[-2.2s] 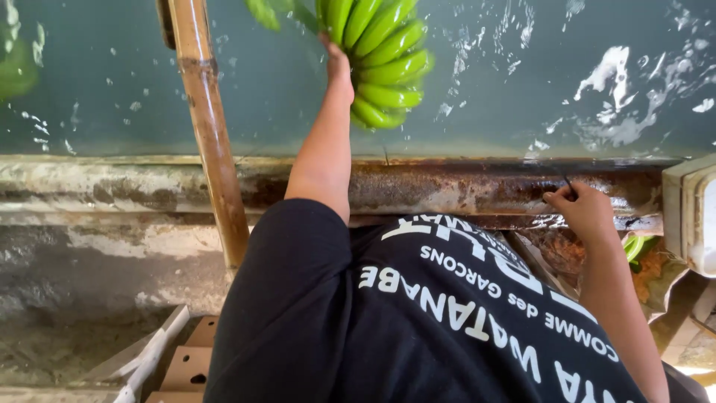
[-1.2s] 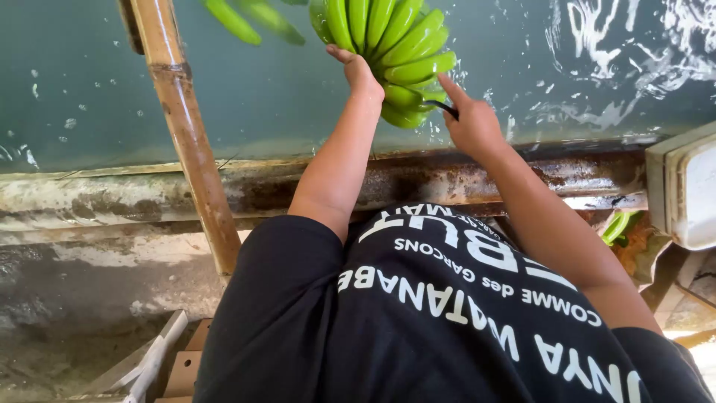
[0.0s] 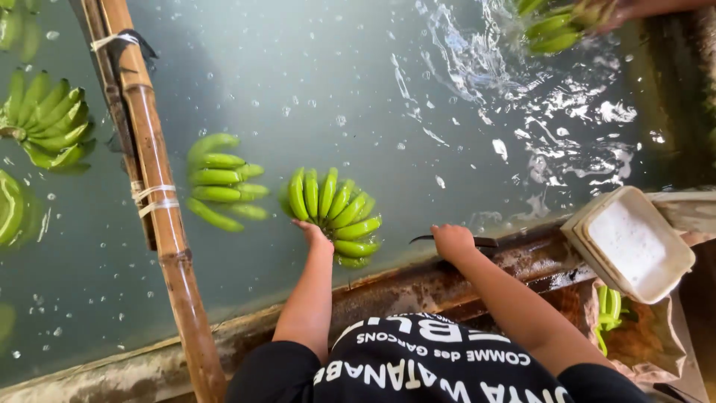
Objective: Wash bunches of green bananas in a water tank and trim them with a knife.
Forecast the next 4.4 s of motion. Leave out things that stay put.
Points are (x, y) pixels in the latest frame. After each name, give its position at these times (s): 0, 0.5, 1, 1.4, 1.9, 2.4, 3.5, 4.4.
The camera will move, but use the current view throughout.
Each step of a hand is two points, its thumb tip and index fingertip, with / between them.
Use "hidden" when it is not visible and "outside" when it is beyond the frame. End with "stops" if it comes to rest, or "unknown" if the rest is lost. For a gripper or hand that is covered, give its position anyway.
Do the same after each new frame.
large bunch of green bananas: (333, 213) (341, 213) (340, 204) (345, 197) (330, 208) (247, 252) outside outside
small bunch of green bananas: (224, 181) (224, 181) (224, 181) (224, 181) (224, 181) (224, 181) (224, 181) (171, 220)
curved black knife: (434, 237) (402, 197) (391, 206) (399, 190) (470, 209) (481, 225) (432, 234) (476, 264)
left hand: (289, 217)/(307, 211) (293, 210)/(313, 211) (304, 204)/(333, 204) (302, 203)/(334, 201) (315, 191)/(319, 201) (285, 234)/(262, 224) (412, 235)/(408, 231) (224, 186)/(208, 184)
right hand: (440, 235)/(437, 230) (393, 202)/(395, 198) (381, 213)/(384, 207) (396, 196)/(398, 194) (467, 211)/(474, 213) (482, 230)/(487, 226) (421, 241)/(423, 245) (477, 263)/(478, 247)

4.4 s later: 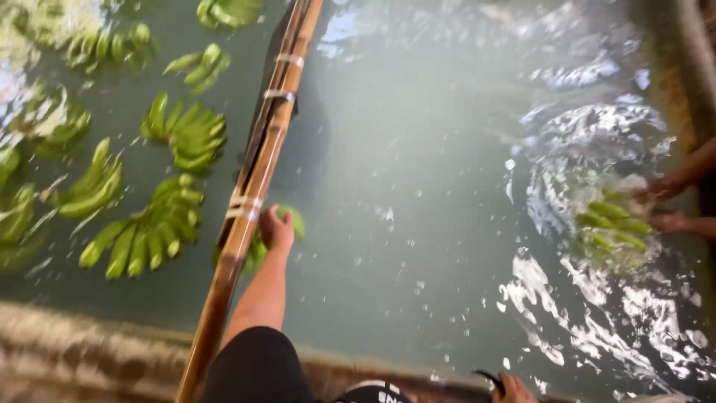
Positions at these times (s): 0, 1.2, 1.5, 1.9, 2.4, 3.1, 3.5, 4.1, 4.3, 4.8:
small bunch of green bananas: (268, 235) (224, 250) (224, 250) (224, 250) (224, 250) (155, 188) (200, 209) (283, 219) (298, 207) (312, 207)
curved black knife: (496, 382) (492, 379) (494, 384) (507, 386) (508, 384) (513, 379) (504, 361) (500, 359) (499, 366) (493, 360)
left hand: (292, 209)/(279, 201) (300, 218)/(287, 211) (344, 221)/(335, 216) (384, 296)/(379, 285) (219, 192)/(209, 184) (187, 213)/(182, 208) (203, 214)/(196, 219) (245, 196)/(246, 194) (299, 216)/(269, 205) (304, 235)/(285, 240)
right hand: (497, 381)/(502, 364) (491, 379)/(495, 372) (496, 388)/(498, 379) (508, 391)/(509, 383) (509, 384)/(511, 383) (511, 386)/(520, 384) (502, 366)/(510, 368) (498, 367)/(503, 372) (497, 371)/(501, 372) (494, 364)/(496, 365)

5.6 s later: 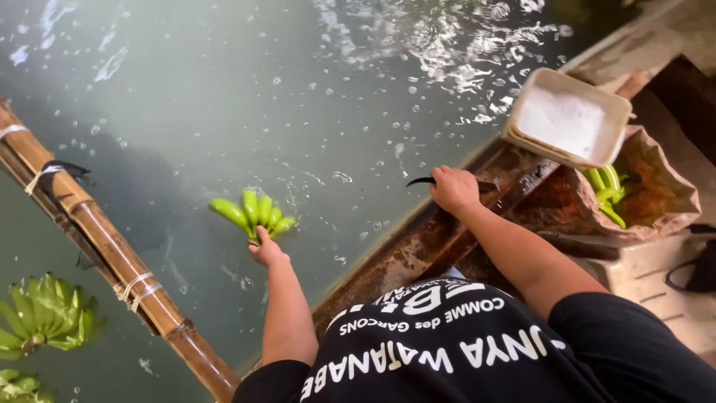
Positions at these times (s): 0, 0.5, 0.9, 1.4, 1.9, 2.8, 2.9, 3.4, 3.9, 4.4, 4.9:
small bunch of green bananas: (254, 214) (283, 227) (334, 208) (382, 136) (372, 143) (450, 168) (445, 167) (479, 204) (404, 161) (261, 205) (245, 248)
curved black knife: (431, 180) (456, 210) (527, 253) (554, 269) (543, 275) (476, 236) (474, 230) (527, 255) (531, 216) (413, 163) (421, 167)
left hand: (258, 226)/(256, 232) (308, 241)/(293, 232) (310, 197)/(309, 198) (334, 149)/(347, 137) (332, 157)/(345, 143) (454, 226)/(445, 199) (447, 219)/(440, 195) (493, 192)/(484, 181) (403, 179)/(388, 167) (271, 216)/(261, 217) (243, 267)/(245, 264)
right hand: (433, 184)/(438, 180) (454, 213)/(454, 200) (528, 257)/(531, 247) (551, 272)/(557, 270) (542, 277)/(548, 278) (453, 222)/(469, 197) (456, 224)/(468, 200) (500, 243)/(522, 216) (517, 222)/(523, 210) (414, 164)/(413, 153) (424, 172)/(425, 165)

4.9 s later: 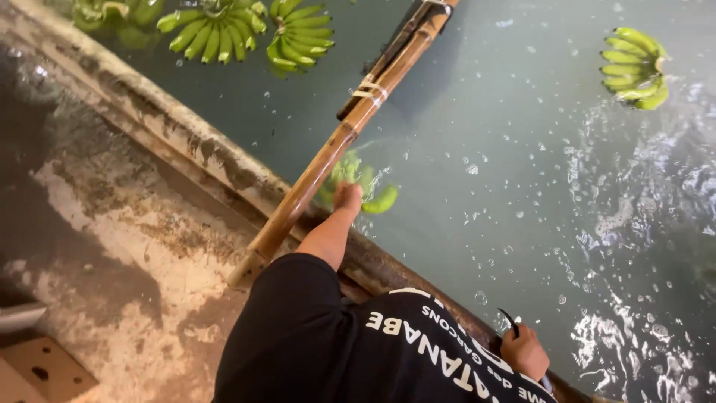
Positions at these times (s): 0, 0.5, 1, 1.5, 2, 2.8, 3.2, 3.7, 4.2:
small bunch of green bananas: (358, 185) (357, 182) (364, 188) (420, 220) (362, 76) (275, 104) stops
curved black knife: (514, 326) (512, 321) (514, 325) (514, 326) (516, 325) (514, 308) (509, 304) (506, 300) (510, 298)
left hand: (356, 190)/(356, 190) (370, 199)/(373, 199) (376, 209)/(378, 205) (428, 213)/(426, 207) (341, 67)/(338, 64) (389, 222)/(384, 206) (389, 226)/(387, 215) (386, 221)/(381, 216) (387, 219)/(382, 218)
right hand: (512, 330)/(515, 329) (513, 327)/(516, 326) (514, 330)/(517, 333) (514, 331)/(517, 334) (514, 328)/(518, 329) (515, 313)/(517, 313) (510, 310)/(513, 310) (507, 305)/(510, 307) (510, 303)/(514, 307)

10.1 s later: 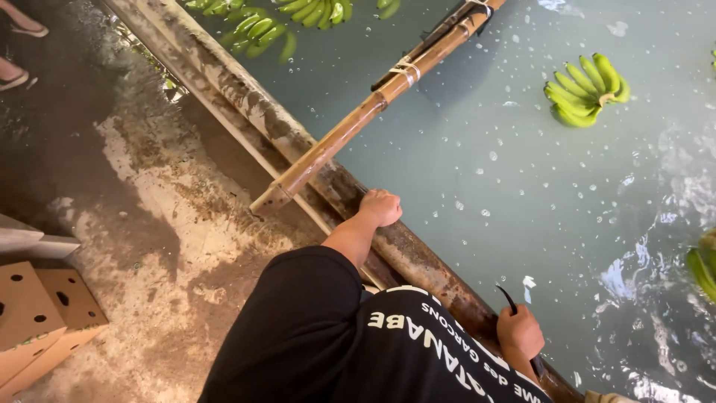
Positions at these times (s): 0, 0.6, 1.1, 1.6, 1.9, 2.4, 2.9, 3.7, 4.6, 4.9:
left hand: (397, 206)/(392, 207) (398, 207)/(392, 206) (399, 207)/(394, 205) (398, 208)/(392, 207) (396, 212)/(392, 211) (396, 211)/(392, 212) (398, 219)/(394, 220) (395, 221)/(390, 221) (391, 216)/(386, 217) (391, 214)/(387, 215)

